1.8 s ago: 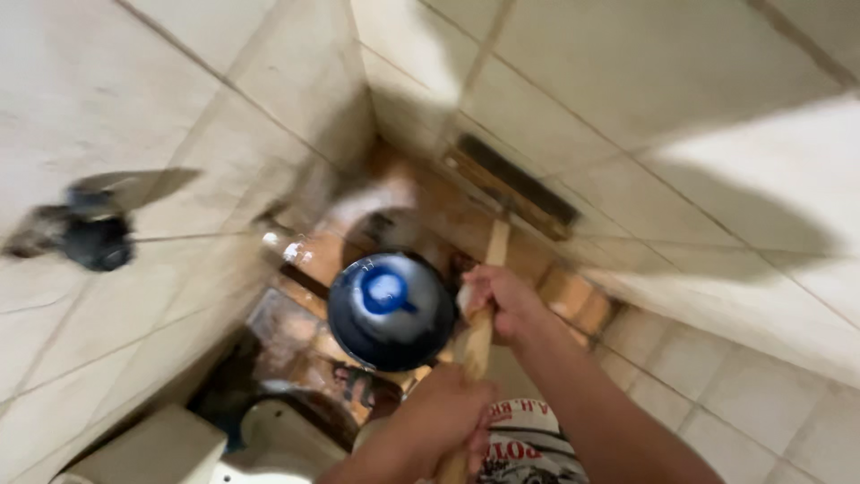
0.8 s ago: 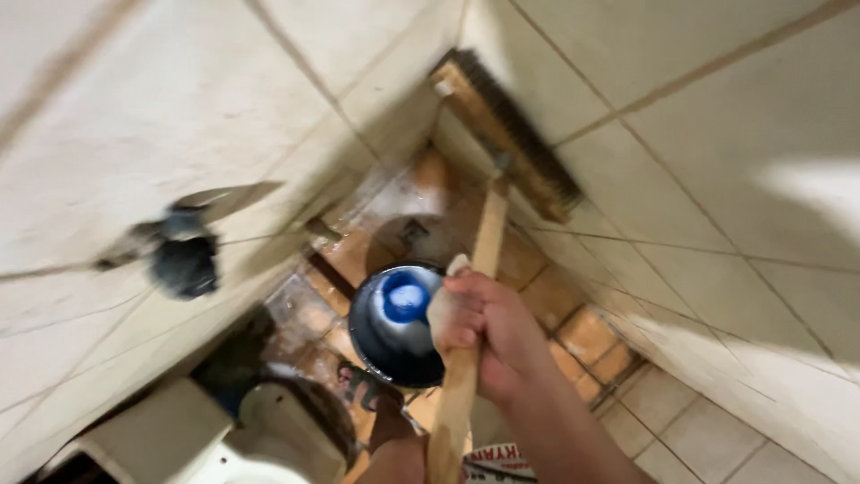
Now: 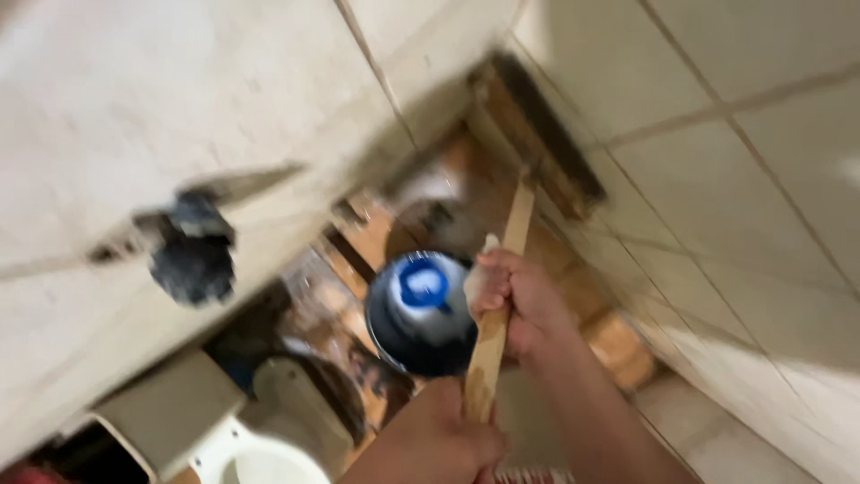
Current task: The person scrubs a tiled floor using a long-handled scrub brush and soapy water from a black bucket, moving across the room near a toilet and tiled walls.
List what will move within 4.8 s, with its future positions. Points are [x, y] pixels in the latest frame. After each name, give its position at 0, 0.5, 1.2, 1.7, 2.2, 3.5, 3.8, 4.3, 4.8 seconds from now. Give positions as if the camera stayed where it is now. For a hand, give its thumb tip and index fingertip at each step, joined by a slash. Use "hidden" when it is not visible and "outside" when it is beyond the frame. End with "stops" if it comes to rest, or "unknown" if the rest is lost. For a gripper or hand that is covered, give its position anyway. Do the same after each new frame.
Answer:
long-handled wooden scrub brush: [515, 242] [492, 248] [439, 309] [469, 345] [543, 373] [463, 237] [455, 231] [453, 241] [449, 246]
left hand: [479, 434]/[472, 438] [497, 325]/[486, 325] [458, 293]/[460, 300] [428, 350]/[425, 348] [468, 362]/[469, 357] [468, 222]/[468, 232] [473, 236]/[472, 252] [480, 253]/[480, 268] [474, 248]/[464, 262]
right hand: [490, 258]/[507, 267] [476, 251]/[490, 261] [408, 440]/[399, 451] [465, 362]/[457, 364] [547, 404]/[550, 410] [495, 288]/[490, 288] [518, 317]/[507, 316] [506, 322]/[509, 327] [522, 346]/[524, 353]

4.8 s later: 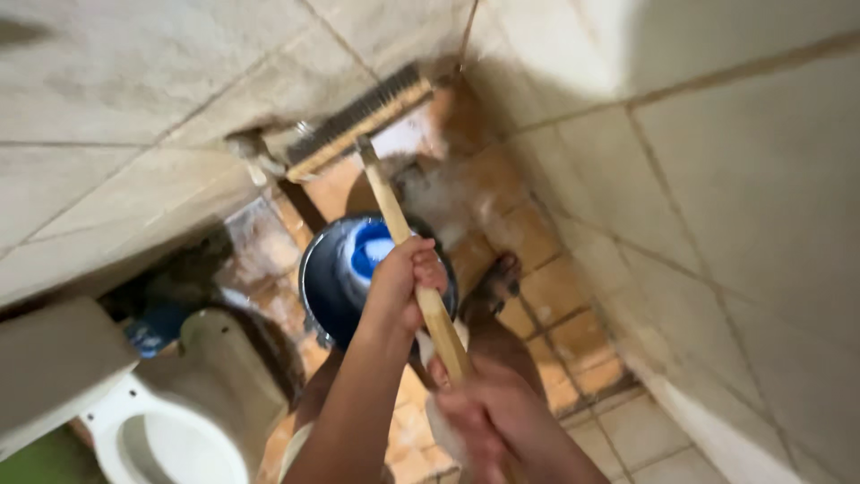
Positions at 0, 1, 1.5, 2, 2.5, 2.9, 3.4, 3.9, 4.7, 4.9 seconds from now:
long-handled wooden scrub brush: [396, 226] [363, 237] [397, 218] [405, 227] [379, 240] [401, 236] [376, 228] [351, 225] [445, 192] [441, 192]
left hand: [432, 232]/[416, 249] [413, 295]/[400, 296] [411, 233]/[405, 249] [430, 243]/[426, 264] [416, 259]/[402, 283] [426, 244]/[410, 266] [403, 238]/[387, 256] [375, 226]/[371, 228] [435, 148]/[425, 161] [436, 156]/[424, 167]
right hand: [468, 377]/[469, 386] [440, 334]/[442, 346] [433, 323]/[435, 336] [448, 379]/[449, 394] [457, 377]/[456, 394] [452, 388]/[452, 408] [435, 365]/[435, 386] [366, 305]/[391, 324] [442, 221]/[448, 227] [447, 229]/[455, 235]

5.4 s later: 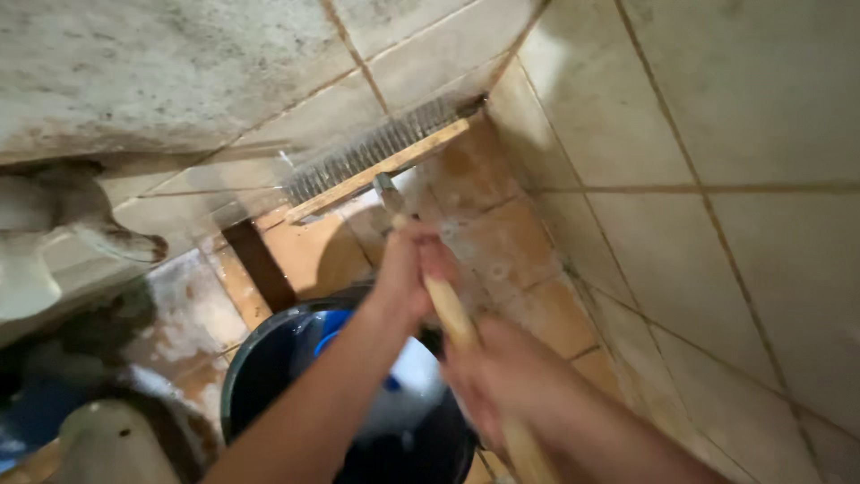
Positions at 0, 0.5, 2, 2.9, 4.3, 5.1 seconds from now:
long-handled wooden scrub brush: [433, 276] [438, 291] [438, 270] [455, 262] outside outside
left hand: [434, 228]/[412, 248] [427, 218]/[409, 234] [429, 209]/[438, 209] [454, 212]/[457, 213] outside outside
right hand: [444, 369]/[452, 372] [440, 386]/[461, 406] [437, 345]/[455, 353] [446, 320]/[460, 328] outside outside

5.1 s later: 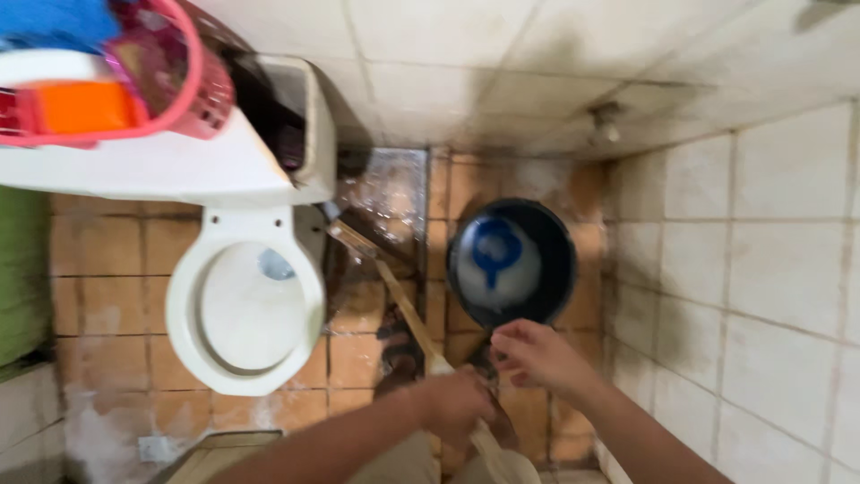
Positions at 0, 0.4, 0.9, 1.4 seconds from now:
long-handled wooden scrub brush: [418, 329] [498, 319] [552, 222] [526, 252]
blue plastic water dipper: [494, 249] [494, 249] [494, 249] [482, 225]
left hand: [464, 441]/[480, 428] [490, 313]/[486, 304] [537, 234]/[530, 230] [522, 261]/[520, 253]
right hand: [496, 335]/[495, 341] [653, 296]/[639, 286] [502, 260]/[498, 264] [476, 260]/[478, 261]

